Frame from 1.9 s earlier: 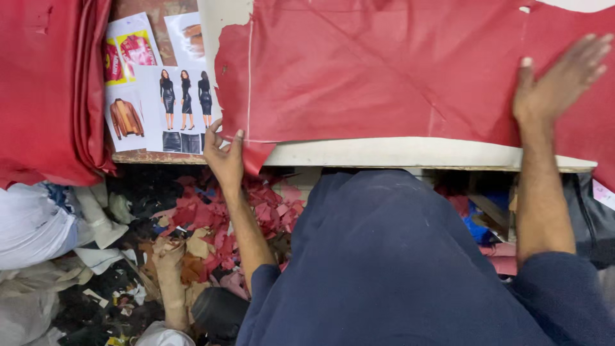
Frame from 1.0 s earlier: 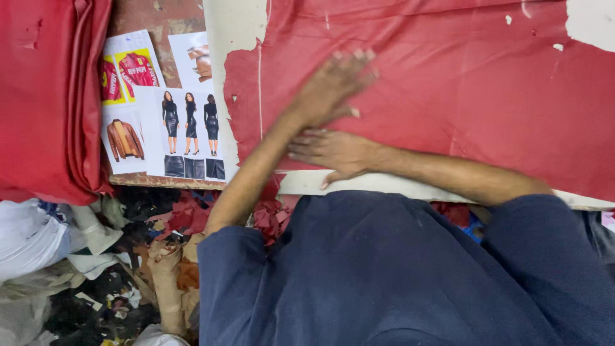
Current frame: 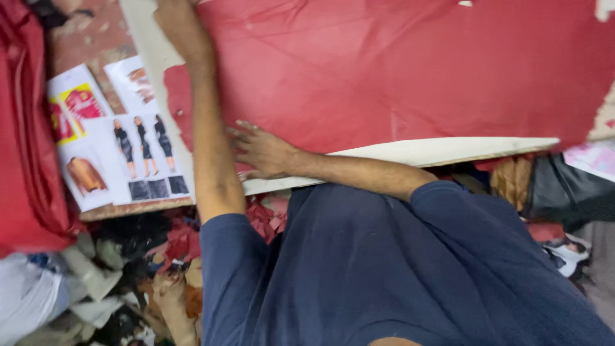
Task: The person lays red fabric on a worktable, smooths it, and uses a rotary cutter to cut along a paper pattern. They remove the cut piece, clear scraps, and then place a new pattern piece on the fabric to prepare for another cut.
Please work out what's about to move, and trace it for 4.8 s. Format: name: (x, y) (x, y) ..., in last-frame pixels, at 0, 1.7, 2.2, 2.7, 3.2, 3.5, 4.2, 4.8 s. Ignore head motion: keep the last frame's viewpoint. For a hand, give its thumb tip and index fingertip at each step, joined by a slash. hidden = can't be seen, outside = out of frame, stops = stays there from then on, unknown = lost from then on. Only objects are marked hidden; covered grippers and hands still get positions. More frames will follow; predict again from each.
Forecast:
red leather hide: (394, 62) outside stops
long pink pattern piece: hidden outside outside outside (415, 45) (396, 64) (388, 53) (394, 36)
left hand: outside (572, 72)/(522, 36) (450, 60)/(428, 38) unknown
right hand: (249, 179)/(231, 150) outside (584, 133)/(549, 136) outside/(567, 145) (606, 66)/(574, 46) (550, 86)/(516, 64) (505, 71)/(523, 30) (518, 59)/(560, 8)

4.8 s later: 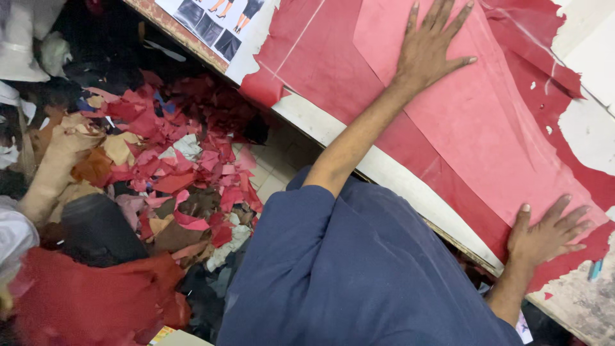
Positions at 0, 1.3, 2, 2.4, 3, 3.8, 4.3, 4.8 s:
long pink pattern piece: (471, 115) (455, 129) (456, 132) (454, 136) (457, 114) (460, 132) stops
blue-handled cutting knife: (596, 270) (596, 270) (596, 270) (596, 270) (596, 270) (596, 270) (596, 270) (590, 258)
left hand: (472, 60)/(463, 3) (407, 36)/outside (411, 38)/outside (423, 87)/(405, 38) (422, 60)/(391, 18) (418, 65)/(392, 19) (421, 63)/(395, 17) (516, 193)/(551, 181)
right hand: (523, 203)/(568, 195) (512, 212)/(558, 202) (540, 240)/(571, 236) (499, 234)/(542, 226) (548, 197)/(563, 173) (514, 228)/(543, 212) (519, 235)/(547, 222) (571, 259)/(587, 254)

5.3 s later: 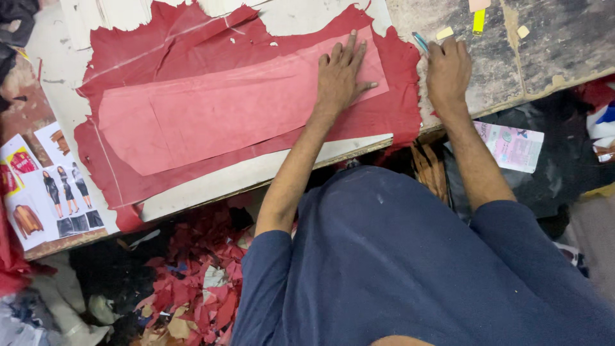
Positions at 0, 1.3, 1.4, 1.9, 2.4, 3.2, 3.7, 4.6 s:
long pink pattern piece: (245, 106) (245, 106) (245, 106) (245, 106) (245, 106) (245, 106) (258, 101) (247, 105)
blue-handled cutting knife: (422, 44) (394, 43) (381, 30) (373, 26) (376, 44) (408, 46) (376, 70) (372, 75)
left hand: (378, 85)/(363, 34) (380, 75)/(364, 28) (381, 80)/(364, 26) (381, 93)/(367, 30) (380, 96)/(366, 32) (346, 68)/(320, 21) (209, 106)/(166, 113) (208, 108)/(164, 114)
right hand: (430, 58)/(433, 49) (395, 52)/(404, 59) (383, 39)/(391, 43) (376, 38)/(384, 38) (385, 66)/(389, 65) (419, 66)/(422, 57) (376, 82)/(375, 56) (371, 82)/(372, 53)

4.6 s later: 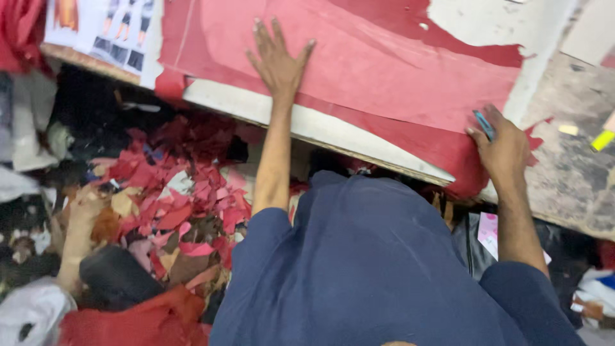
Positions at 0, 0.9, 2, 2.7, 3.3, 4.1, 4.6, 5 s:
blue-handled cutting knife: (484, 125) (471, 80) outside outside (404, 45) (554, 96) (471, 88) (405, 82)
left hand: (314, 41)/(270, 16) (280, 2)/outside (273, 8)/outside (280, 18)/outside (272, 13)/outside (272, 10)/outside (278, 9)/outside (274, 8)/outside
right hand: (473, 129)/(494, 105) (472, 92)/(473, 82) outside outside (391, 46)/(386, 37) (551, 97)/(546, 93) (551, 49)/(549, 38) (402, 83)/(408, 64)

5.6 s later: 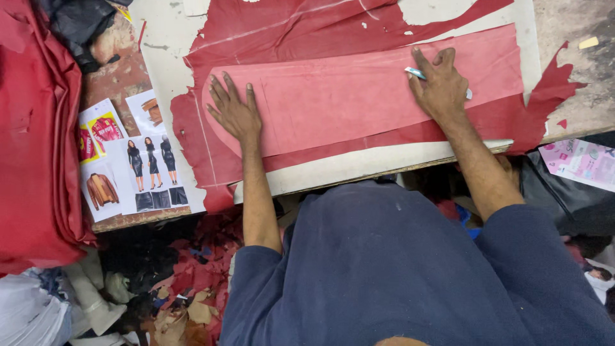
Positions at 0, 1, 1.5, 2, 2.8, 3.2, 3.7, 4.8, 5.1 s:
blue-handled cutting knife: (418, 74) (424, 72) (434, 65) (277, 156) (319, 148) (365, 139) (416, 129) (401, 136) (410, 132)
left hand: (251, 84)/(223, 70) (261, 100)/(214, 73) (245, 138)/(227, 77) (253, 135)/(234, 82) (249, 141)/(232, 85) (243, 144)/(228, 86) (238, 144)/(224, 87) (370, 127)/(394, 108) (448, 95)/(470, 67)
right hand: (410, 76)/(416, 49) (415, 76)/(429, 48) (423, 74)/(433, 51) (271, 161)/(259, 155) (311, 157)/(305, 154) (356, 146)/(345, 142) (409, 137)/(394, 132) (388, 146)/(383, 140) (388, 144)/(383, 139)

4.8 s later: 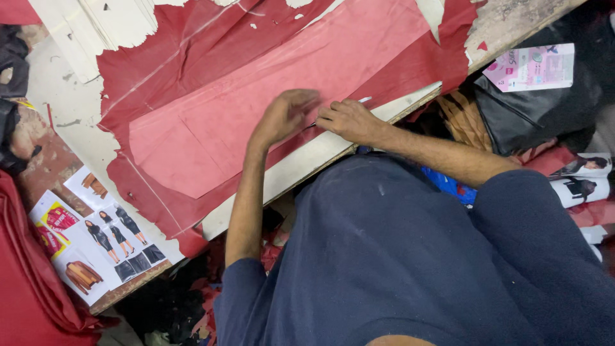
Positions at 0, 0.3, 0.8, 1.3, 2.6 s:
blue-handled cutting knife: (338, 111) (345, 105) (346, 105) (347, 102) (447, 26)
left hand: (305, 115)/(319, 88) (366, 54)/(374, 19) (378, 61)/(391, 28) (372, 57)/(389, 30) (363, 64)/(384, 38)
right hand: (330, 126)/(324, 123) (329, 124)/(322, 121) (330, 124)/(323, 120) (332, 124)/(324, 121) (468, 33)/(444, 23)

